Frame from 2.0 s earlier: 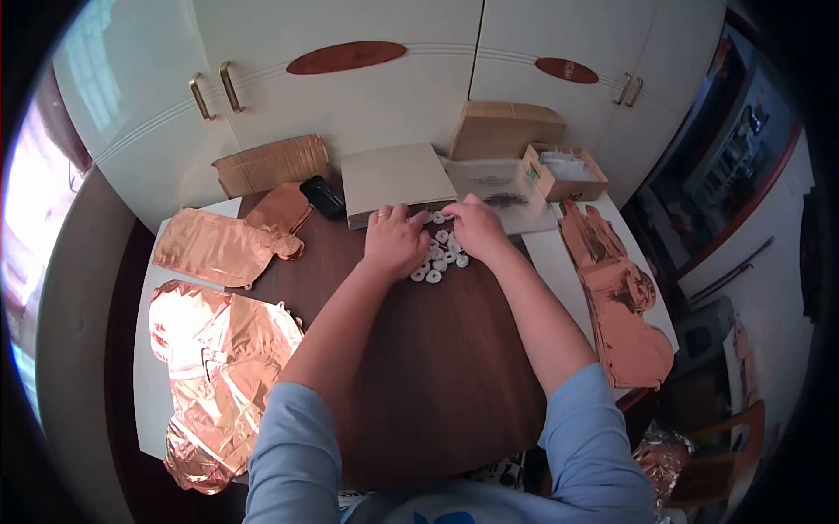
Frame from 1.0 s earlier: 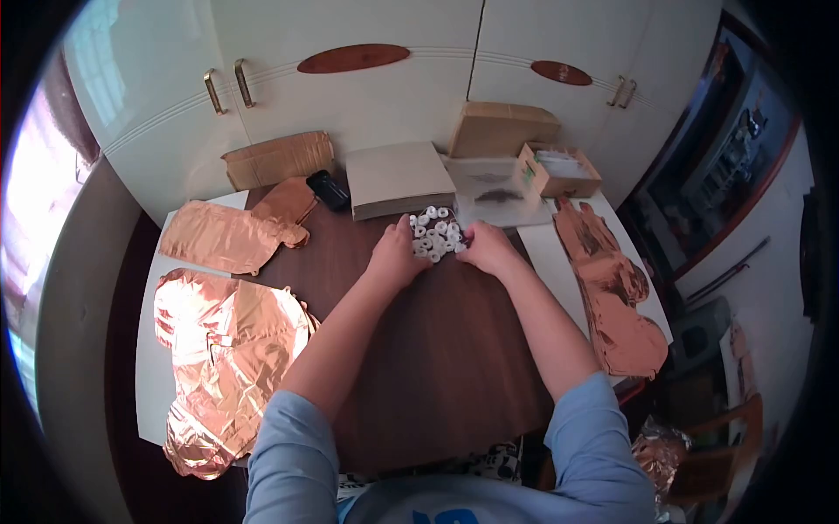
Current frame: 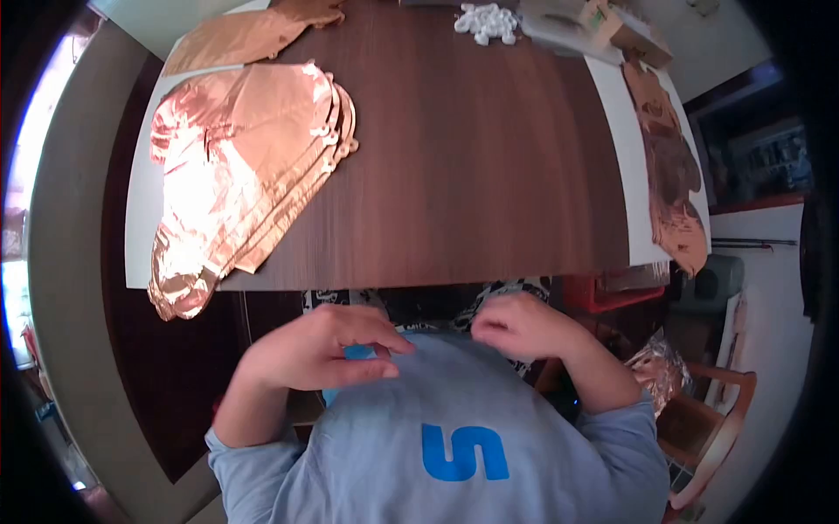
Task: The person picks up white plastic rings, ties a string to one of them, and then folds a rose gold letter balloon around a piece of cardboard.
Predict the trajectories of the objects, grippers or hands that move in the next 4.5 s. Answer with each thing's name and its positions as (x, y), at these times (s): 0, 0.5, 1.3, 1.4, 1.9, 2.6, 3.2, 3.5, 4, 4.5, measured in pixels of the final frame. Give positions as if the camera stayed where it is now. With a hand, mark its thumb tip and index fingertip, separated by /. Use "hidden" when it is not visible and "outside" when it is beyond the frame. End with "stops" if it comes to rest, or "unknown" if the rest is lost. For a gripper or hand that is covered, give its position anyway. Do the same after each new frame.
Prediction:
white ribbon coil: hidden hidden hidden hidden hidden (433, 333) (461, 364) (478, 397) (481, 386) (474, 396)
left hand: (392, 376)/(403, 358) (380, 339)/(381, 329) (400, 333)/(403, 327) (402, 332)/(405, 325) (420, 326)/(416, 320) (423, 325)/(425, 320) (433, 356)/(444, 364) (454, 399)/(472, 406) (455, 383)/(476, 383) (448, 390)/(471, 390)
right hand: (479, 336)/(477, 329) (438, 339)/(439, 328) (427, 340)/(428, 335) (428, 339)/(428, 334) (431, 323)/(428, 317) (441, 310)/(406, 320) (476, 379)/(489, 378) (483, 367)/(492, 360) (476, 377)/(488, 365) (487, 427)/(499, 410)

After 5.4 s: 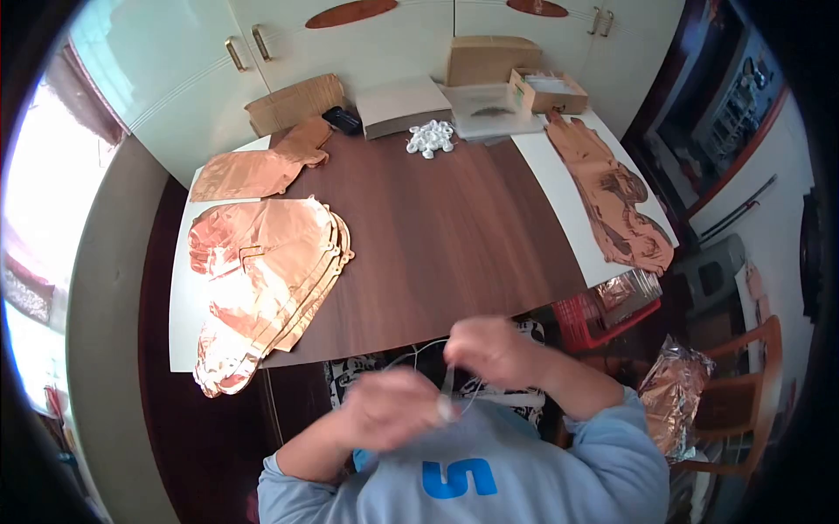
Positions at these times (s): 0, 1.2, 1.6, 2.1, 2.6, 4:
white ribbon coil: (446, 409) (437, 361) (437, 375) (453, 384) (456, 385) (447, 362)
left hand: (427, 401)/(445, 392) (428, 377)/(440, 368) (424, 378)/(436, 373) (434, 389)/(450, 381) (439, 388)/(453, 381) (441, 375)/(447, 368)
right hand: (447, 381)/(454, 377) (447, 394)/(453, 390) (445, 377)/(450, 373) (448, 363)/(454, 360) (452, 349)/(457, 344) (436, 352)/(461, 345)

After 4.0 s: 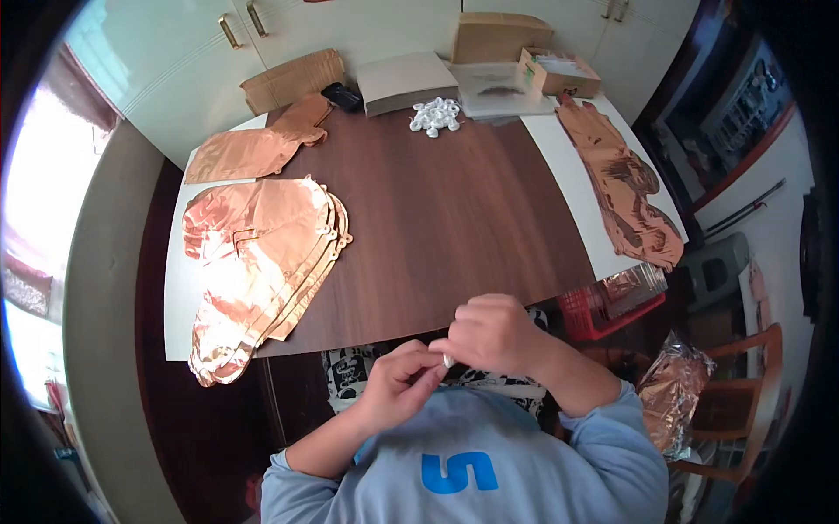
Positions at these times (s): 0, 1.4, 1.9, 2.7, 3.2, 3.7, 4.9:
white ribbon coil: (448, 359) (452, 146) (443, 135) stops
white ribbon coil: hidden hidden hidden hidden (405, 376) (412, 386) (457, 417)
left hand: (442, 371)/(448, 365) (437, 375)/(448, 367) (399, 387)/(407, 380) (394, 399)/(396, 390) (388, 379)/(391, 374) (400, 406)/(400, 405) (441, 423)/(458, 424)
right hand: (437, 348)/(464, 341) (451, 144)/(455, 146) (467, 153)/(468, 143) (430, 395)/(429, 390) (412, 387)/(406, 364) (418, 371)/(421, 383) (448, 385)/(459, 377)

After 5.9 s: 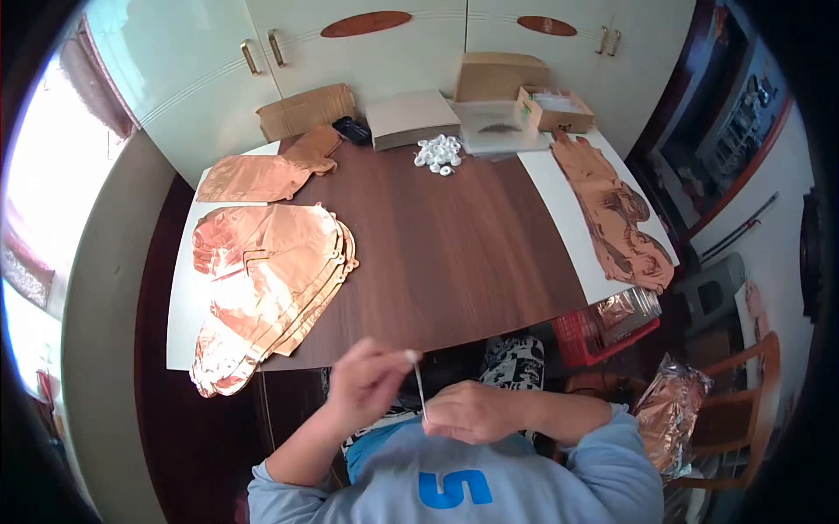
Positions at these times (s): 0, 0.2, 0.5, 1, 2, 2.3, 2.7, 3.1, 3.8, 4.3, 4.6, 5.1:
white ribbon coil: (413, 358) (424, 389) (411, 363) (454, 399) (448, 390) (447, 388) (422, 371) (422, 363) (435, 383) (443, 387) (430, 381) (444, 390)
left hand: (406, 382)/(417, 371) (413, 402)/(429, 391) (398, 377)/(410, 364) (437, 415)/(454, 404) (422, 390)/(438, 382) (430, 396)/(447, 387) (422, 386)/(437, 376) (423, 379)/(433, 369) (429, 394)/(441, 382) (438, 398)/(444, 389) (432, 392)/(436, 384) (437, 391)/(447, 387)
right hand: (430, 435)/(436, 431) (436, 392)/(438, 387) (432, 406)/(438, 402) (440, 370)/(447, 369) (432, 401)/(438, 395) (439, 377)/(444, 373) (433, 395)/(440, 391) (435, 400)/(445, 398) (438, 378)/(450, 379) (438, 375)/(458, 376) (459, 369)/(463, 358) (446, 396)/(446, 384)

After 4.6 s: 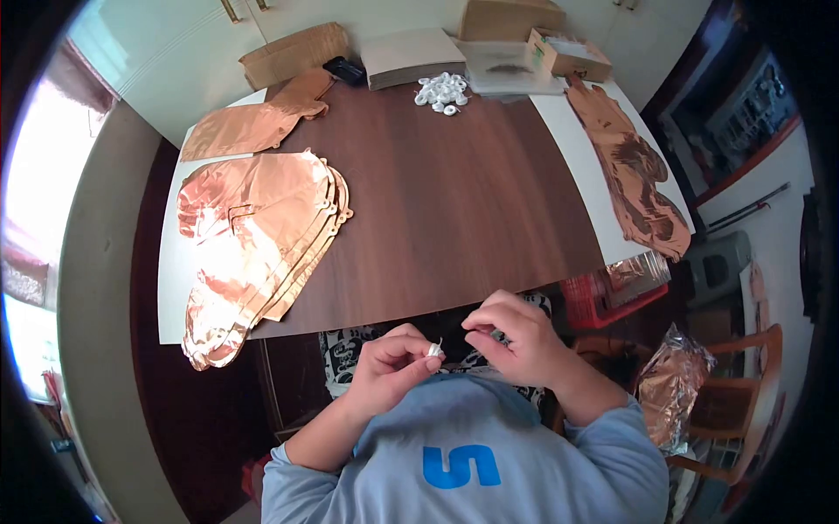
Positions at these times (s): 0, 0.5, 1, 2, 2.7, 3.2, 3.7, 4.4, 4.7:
white ribbon coil: (434, 351) (451, 363) (476, 120) hidden hidden hidden hidden hidden hidden
left hand: (436, 363)/(441, 355) (442, 363)/(454, 358) (439, 346)/(453, 329) (322, 372)/(321, 368) (382, 361)/(381, 350) (408, 333)/(408, 325) (408, 313)/(406, 305) (400, 376)/(399, 372) (394, 380)/(388, 373)
right hand: (468, 338)/(472, 325) (453, 371)/(453, 358) (472, 117)/(476, 120) (558, 339)/(561, 344) (514, 392)/(511, 392) (528, 352)/(525, 355) (539, 333)/(536, 338) (555, 347)/(553, 351) (532, 330)/(533, 316)

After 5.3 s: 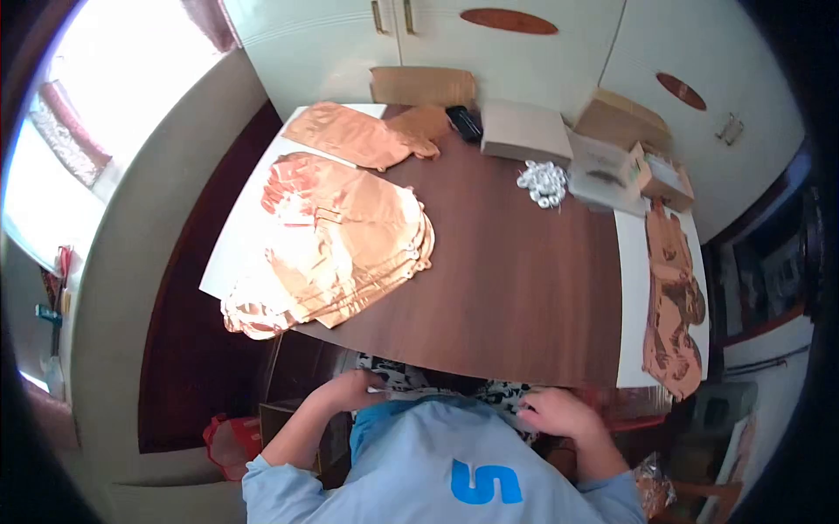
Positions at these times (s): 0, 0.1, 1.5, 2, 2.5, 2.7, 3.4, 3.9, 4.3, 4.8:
rose gold letter A balloon: (328, 236) (328, 236) (473, 246) (475, 277) (505, 280) stops
small open cardboard box: (662, 178) (662, 178) (662, 178) (662, 178) (662, 178) (662, 178) (659, 179) (674, 173) (615, 195) (592, 195)
left hand: (384, 399)/(382, 387) (386, 400)/(385, 393) (338, 229)/(329, 208) (376, 239)/(369, 208) (447, 276)/(447, 233) (447, 281)/(448, 238) (449, 269)/(455, 229) (541, 182)/(544, 159) (599, 196)/(604, 165) (582, 171)/(584, 156)
right hand: (520, 418)/(522, 416) (516, 406)/(516, 403) (521, 241)/(534, 203) (527, 323)/(524, 277) (558, 312)/(558, 277) (614, 241)/(613, 238) (661, 196)/(666, 188) (676, 192)/(679, 186) (613, 219)/(615, 211) (599, 220)/(602, 212)

